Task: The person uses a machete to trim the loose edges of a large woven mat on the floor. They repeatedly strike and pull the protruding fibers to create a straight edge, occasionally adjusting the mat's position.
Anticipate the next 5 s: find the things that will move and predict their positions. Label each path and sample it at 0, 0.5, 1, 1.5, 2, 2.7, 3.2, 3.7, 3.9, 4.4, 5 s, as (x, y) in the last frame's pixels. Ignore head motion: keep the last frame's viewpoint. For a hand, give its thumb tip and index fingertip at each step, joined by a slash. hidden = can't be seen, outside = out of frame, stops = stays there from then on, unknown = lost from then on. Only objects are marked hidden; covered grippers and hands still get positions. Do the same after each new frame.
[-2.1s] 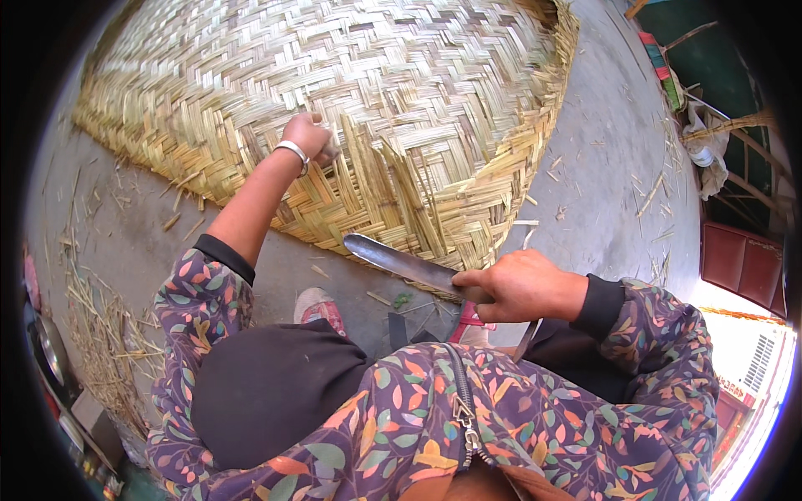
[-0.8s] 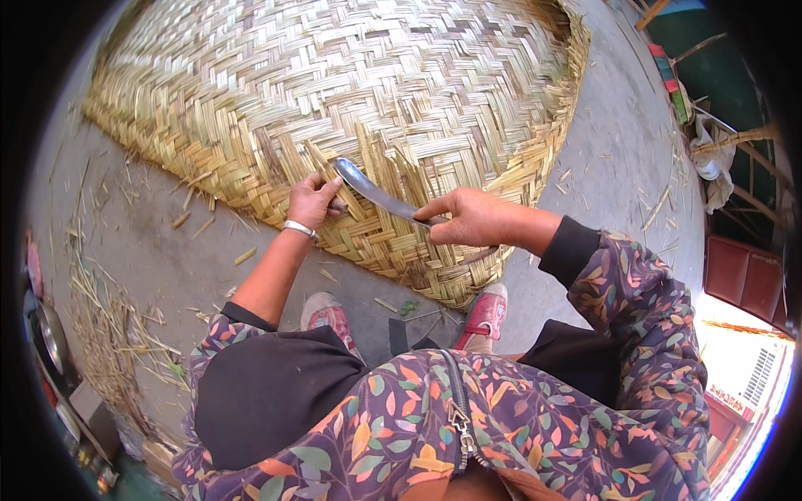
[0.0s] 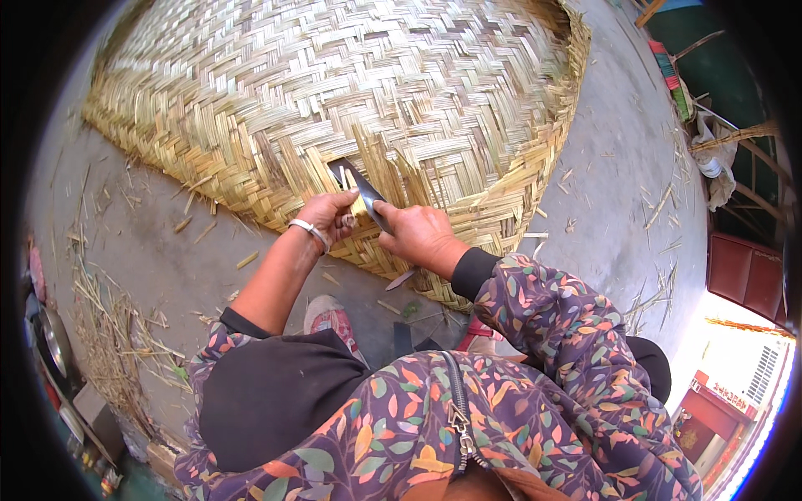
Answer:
machete: (375, 204) (387, 213) (370, 206) (441, 235) (438, 223) (413, 223) (412, 222) (394, 216) (394, 224) (393, 213) (457, 218)
left hand: (351, 182)/(347, 193) (360, 184)/(354, 196) (350, 190)/(331, 202) (347, 182)/(336, 185) (391, 201)/(390, 198) (370, 196)/(363, 208) (369, 178)/(371, 189) (357, 171)/(351, 184) (359, 179)/(353, 194) (366, 190)/(352, 204) (380, 184)/(377, 180)
right hand: (384, 237)/(378, 207) (397, 246)/(391, 214) (385, 242)/(379, 210) (503, 291)/(481, 252) (498, 287)/(473, 246) (452, 264)/(441, 240) (438, 262)/(430, 235) (410, 258)/(408, 233) (415, 268)/(413, 243) (413, 254)/(408, 227) (509, 288)/(491, 251)

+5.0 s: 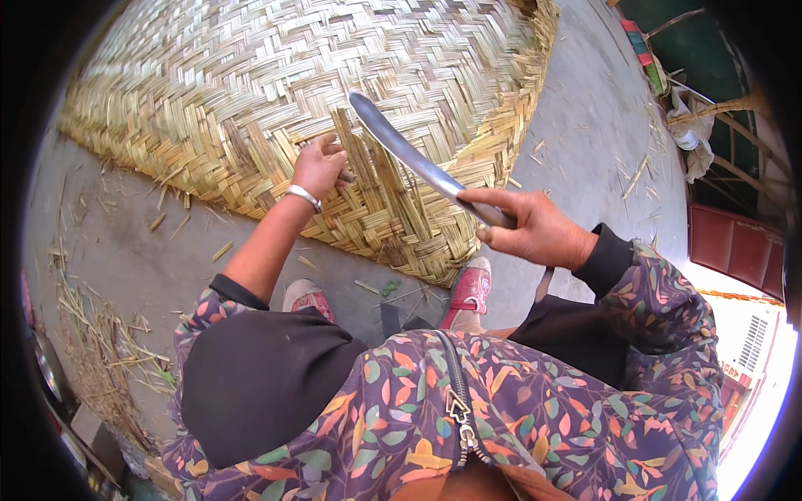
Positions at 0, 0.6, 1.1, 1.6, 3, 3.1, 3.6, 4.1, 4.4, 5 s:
machete: (424, 168) (392, 192) (416, 189) (402, 170) (401, 167) (398, 165) (414, 180) (424, 181) stops
left hand: (344, 149)/(341, 147) (352, 164)/(343, 174) (369, 153)/(361, 165) (371, 136)/(365, 150) (371, 141)/(370, 154) (371, 136)/(367, 152) (370, 169)/(350, 177) (388, 156)/(380, 171) (392, 161)/(379, 175) (384, 156)/(378, 168)
right hand: (487, 238)/(463, 201) (452, 244)/(430, 221) (453, 230)/(439, 206) (420, 203)/(409, 177) (424, 206)/(411, 176) (424, 206)/(410, 176) (456, 225)/(440, 199) (470, 226)/(454, 202) (473, 232)/(457, 212) (466, 226)/(450, 203)

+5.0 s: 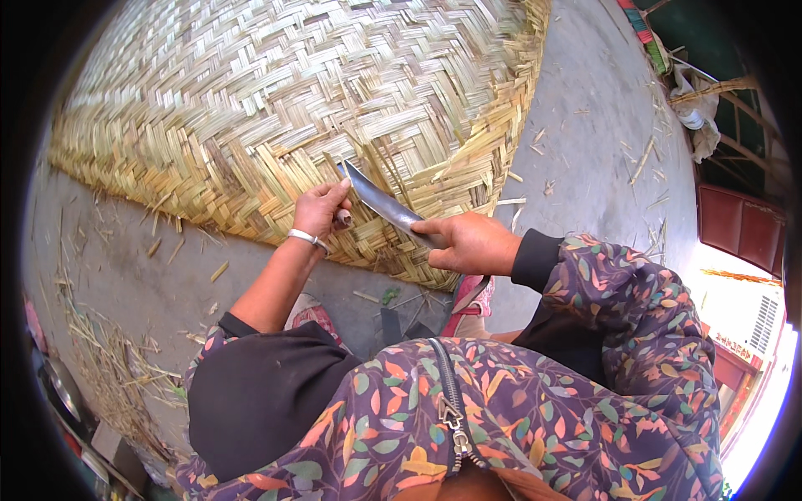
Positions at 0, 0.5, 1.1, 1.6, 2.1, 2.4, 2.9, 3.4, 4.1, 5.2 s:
machete: (393, 212) (378, 203) (377, 204) (375, 204) (373, 206) (365, 207) (352, 236) (131, 294) (175, 344) (205, 348)
left hand: (348, 180)/(344, 194) (350, 181)/(344, 192) (355, 179)/(347, 199) (359, 181)/(343, 192) (349, 180)/(342, 195) (342, 181)/(335, 202) (311, 204)/(293, 212) (208, 369)/(213, 371) (167, 440)/(170, 442) (223, 479)/(222, 478)
right hand: (437, 257)/(421, 229) (407, 246)/(393, 211) (404, 245)/(389, 212) (407, 244)/(390, 211) (403, 247)/(387, 214) (392, 249)/(375, 216) (421, 291)/(398, 252) (183, 339)/(148, 307) (217, 383)/(193, 355) (271, 403)/(248, 375)

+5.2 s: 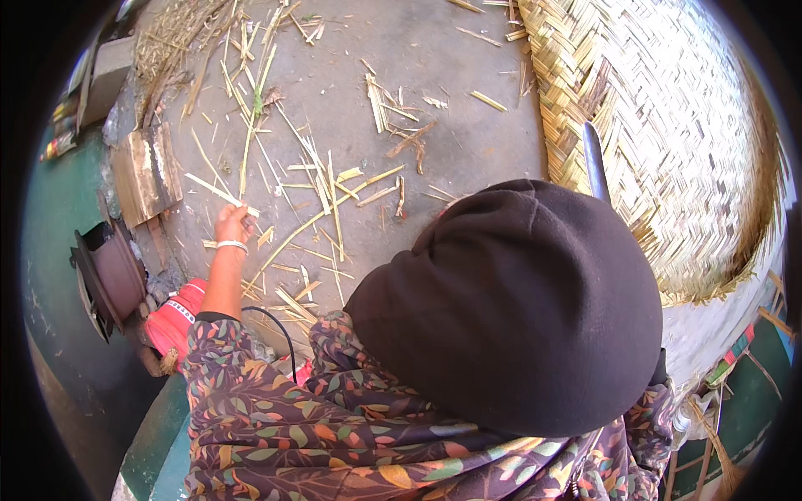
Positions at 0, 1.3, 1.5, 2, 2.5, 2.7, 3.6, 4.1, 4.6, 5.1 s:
machete: (598, 178) (581, 183) (593, 189) (646, 237) (690, 258) (690, 261) (673, 249) (671, 243) (669, 243) (673, 248)
flat yellow reed strip: (223, 194) (276, 208) (284, 201) (421, 149) (647, 83) (677, 127) (688, 118) (676, 100) (676, 97) (667, 95)
left hand: (244, 202)/(242, 199) (253, 187)/(258, 188) (269, 168)/(269, 167) (431, 94)/(445, 89) (646, 110)/(636, 112) (672, 134)/(660, 139) (682, 152)/(680, 143) (667, 143)/(663, 137) stops
right hand: (611, 300)/(622, 262) (597, 306)/(607, 270) (606, 308)/(618, 270) (655, 316)/(665, 280) (683, 327)/(692, 295) (682, 323)/(690, 293) (668, 306)/(674, 277) stops

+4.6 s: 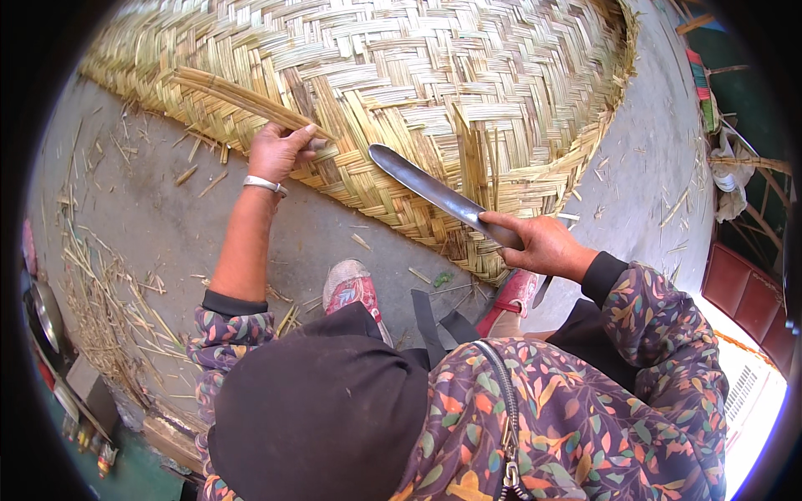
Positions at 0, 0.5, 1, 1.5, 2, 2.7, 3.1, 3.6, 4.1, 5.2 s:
machete: (445, 199) (453, 198) (453, 197) (452, 195) (458, 196) (428, 205) (417, 188) (413, 194) (413, 195) (352, 98)
flat yellow reed strip: (254, 103) (246, 123) (251, 131) (299, 74) (322, 73) (308, 85) (305, 80) (317, 63) (296, 87) (277, 57)
left hand: (312, 125)/(309, 125) (310, 131)/(310, 133) (317, 138)/(313, 135) (331, 126)/(330, 120) (343, 131)/(332, 121) (298, 55)/(298, 58) (297, 59)/(298, 62) (324, 55)/(321, 51) (294, 65)/(294, 63) (271, 12)/(271, 19)
right hand: (509, 252)/(485, 214) (519, 251)/(495, 213) (520, 249)/(496, 212) (515, 247)/(492, 210) (520, 248)/(497, 211) (494, 250)/(468, 217) (490, 229)/(460, 198) (489, 236)/(461, 210) (489, 238)/(462, 211) (434, 135)/(398, 108)

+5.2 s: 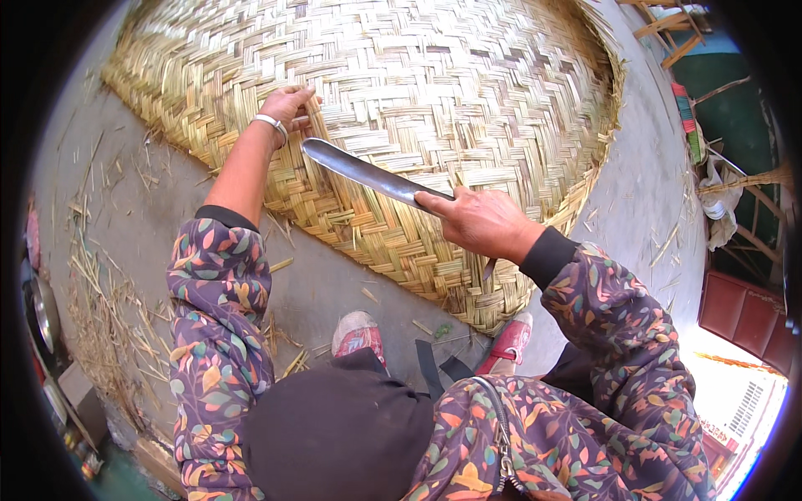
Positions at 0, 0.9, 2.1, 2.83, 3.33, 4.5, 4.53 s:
machete: (388, 185) (372, 150) (414, 184) (390, 195) (372, 180) (414, 174) (412, 171)
flat yellow reed strip: (318, 130) (329, 158) (338, 172) (344, 174) (351, 185) hidden hidden
left hand: (316, 88)/(313, 92) (330, 122)/(329, 121) (336, 146)/(324, 142) (342, 138)/(343, 153) (353, 162)/(348, 173) (356, 207)/(333, 208) (360, 222)/(337, 221)
right hand: (450, 220)/(423, 195) (411, 175)/(397, 156) (447, 230)/(441, 208) (416, 232)/(416, 223) (388, 217)/(386, 193) (456, 262)/(449, 216) (452, 261)/(446, 210)

